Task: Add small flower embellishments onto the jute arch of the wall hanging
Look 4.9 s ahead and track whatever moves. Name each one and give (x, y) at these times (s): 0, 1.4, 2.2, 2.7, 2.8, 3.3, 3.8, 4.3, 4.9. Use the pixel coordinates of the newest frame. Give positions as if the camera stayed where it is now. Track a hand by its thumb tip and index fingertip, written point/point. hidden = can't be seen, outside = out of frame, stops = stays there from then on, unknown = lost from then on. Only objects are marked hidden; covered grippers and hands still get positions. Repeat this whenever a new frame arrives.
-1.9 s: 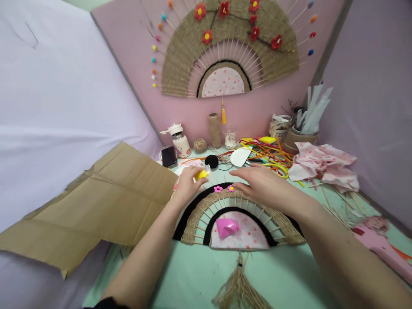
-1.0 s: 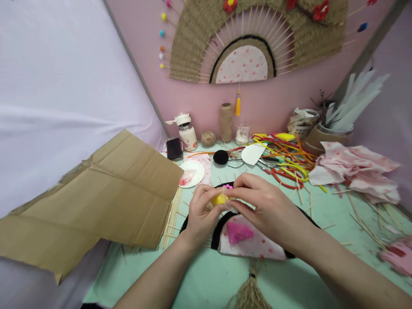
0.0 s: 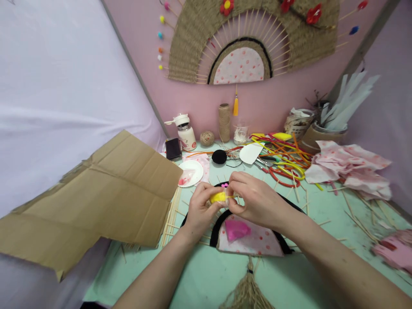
yellow clay packet: (219, 197) (185, 185) stops
left hand: (226, 199)/(225, 190) (220, 192)/(219, 195) (211, 185)/(212, 196) (216, 187)/(216, 185) (214, 185)/(215, 183) (219, 190)/(215, 180) (212, 184)/(210, 184) (211, 184)/(210, 183) (217, 190)/(212, 178)
right hand: (233, 196)/(231, 199) (228, 189)/(220, 184) (232, 185)/(226, 182) stops

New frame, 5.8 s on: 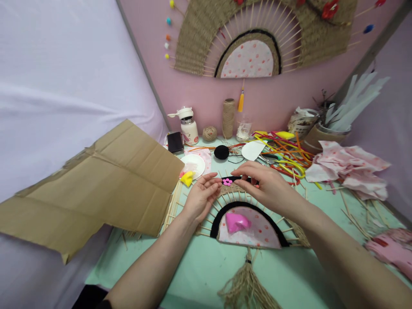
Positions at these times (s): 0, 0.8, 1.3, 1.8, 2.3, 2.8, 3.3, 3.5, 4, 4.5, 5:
small yellow clay ball: hidden (217, 188) (219, 191) (222, 190) (227, 180) (227, 182) (227, 182) (228, 183) hidden hidden hidden
left hand: (221, 182)/(215, 174) (219, 181)/(218, 176) (221, 182)/(221, 179) (218, 178)/(219, 178) (207, 174)/(208, 177) (208, 176)/(207, 176) (209, 176)/(206, 175) stops
right hand: (236, 179)/(231, 178) (228, 186)/(223, 186) (226, 188)/(220, 188) (225, 188)/(220, 189) (231, 179)/(227, 181) (230, 181)/(225, 182) (230, 180)/(228, 184) (230, 183)/(227, 185) (236, 185)/(227, 181) (239, 187)/(227, 180) (239, 187)/(227, 182)

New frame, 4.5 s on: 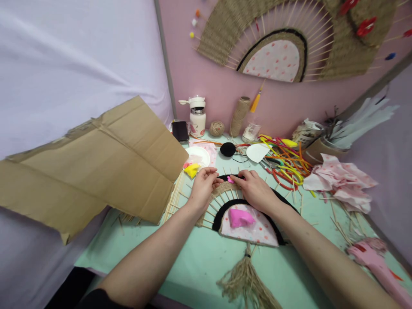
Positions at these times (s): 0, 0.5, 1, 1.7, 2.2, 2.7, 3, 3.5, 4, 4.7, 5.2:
left hand: (217, 173)/(216, 170) (217, 173)/(216, 170) (218, 174)/(217, 171) (231, 185)/(235, 179) (235, 189)/(236, 178) (237, 190)/(238, 179) (237, 191)/(238, 179) (234, 186)/(235, 177) (235, 191)/(235, 177) (232, 187)/(232, 178) (236, 192)/(239, 178)
right hand: (243, 185)/(230, 176) (243, 185)/(231, 179) (245, 182)/(235, 175) (281, 159)/(268, 155) (303, 157)/(287, 152) (300, 159)/(281, 155) (297, 160)/(279, 157) (293, 162)/(277, 161) (289, 164)/(274, 164) (287, 165)/(273, 166) (286, 165)/(274, 167)

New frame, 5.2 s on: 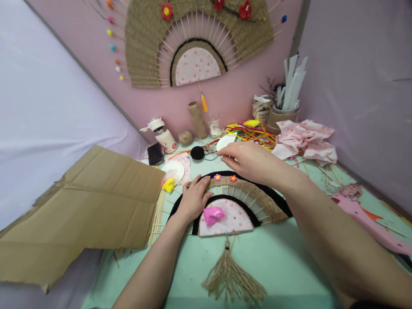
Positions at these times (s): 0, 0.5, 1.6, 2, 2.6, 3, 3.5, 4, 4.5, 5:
pink clay packet: (214, 215) (214, 215) (214, 215) (214, 215) (207, 201) (203, 197) (197, 192) (199, 198) (198, 200) (194, 195)
left hand: (211, 192)/(212, 178) (208, 191)/(209, 179) (172, 182)/(168, 173) (214, 218)/(211, 196) (211, 208)/(210, 196) (206, 200)/(208, 189) (203, 194)/(205, 189) (200, 197)/(206, 191) (198, 199)/(207, 196) (188, 187)/(201, 187)
right hand: (223, 157)/(219, 161) (223, 158)/(218, 161) (231, 151)/(225, 152) (226, 158)/(223, 161) (222, 163)/(219, 164) (207, 184)/(206, 185) (203, 186)/(201, 193) (200, 193)/(197, 195) (200, 196)/(198, 199) (201, 186)/(195, 185)

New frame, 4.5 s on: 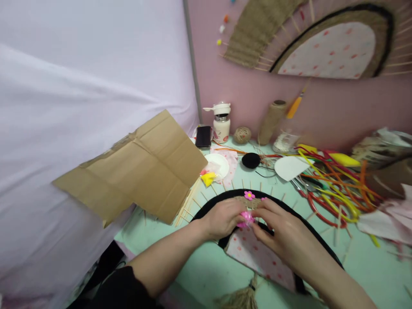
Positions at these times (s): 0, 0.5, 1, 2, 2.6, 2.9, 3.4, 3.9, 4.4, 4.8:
pink clay packet: (245, 220) (244, 212) (242, 204) (246, 216) (252, 207) (253, 209) (255, 219) (257, 220) (255, 219) (248, 230)
left hand: (249, 220)/(255, 218) (243, 202)/(252, 206) (252, 217)/(251, 212) (257, 232)/(259, 212) (244, 214)/(258, 199) (246, 214)/(258, 202) (253, 219)/(265, 213) (253, 220)/(266, 214) (252, 216)/(263, 210) (254, 218)/(254, 228)
right hand: (253, 220)/(247, 218) (274, 221)/(261, 211) (330, 234)/(314, 221) (265, 227)/(254, 222) (258, 215)/(249, 208) (254, 214)/(246, 210) (256, 218)/(250, 217) (263, 221)/(261, 222) (266, 219)/(259, 218) (267, 229)/(258, 228)

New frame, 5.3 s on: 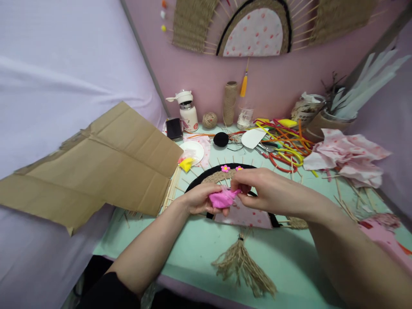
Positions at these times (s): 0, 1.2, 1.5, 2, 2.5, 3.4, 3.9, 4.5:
pink clay packet: (223, 199) (237, 242) (235, 242) (240, 227) (231, 208) (227, 194) (224, 192) (222, 189)
left hand: (227, 187)/(228, 200) (234, 240)/(248, 248) (231, 239)/(243, 245) (247, 238)/(254, 231) (246, 222)/(245, 216) (240, 203)/(239, 197) (238, 198)/(235, 200) (236, 201)/(238, 183)
right hand: (242, 193)/(237, 197) (248, 237)/(245, 244) (248, 237)/(244, 243) (247, 223)/(250, 232) (239, 205)/(243, 206) (235, 186)/(231, 183) (231, 180)/(232, 190) (233, 188)/(222, 184)

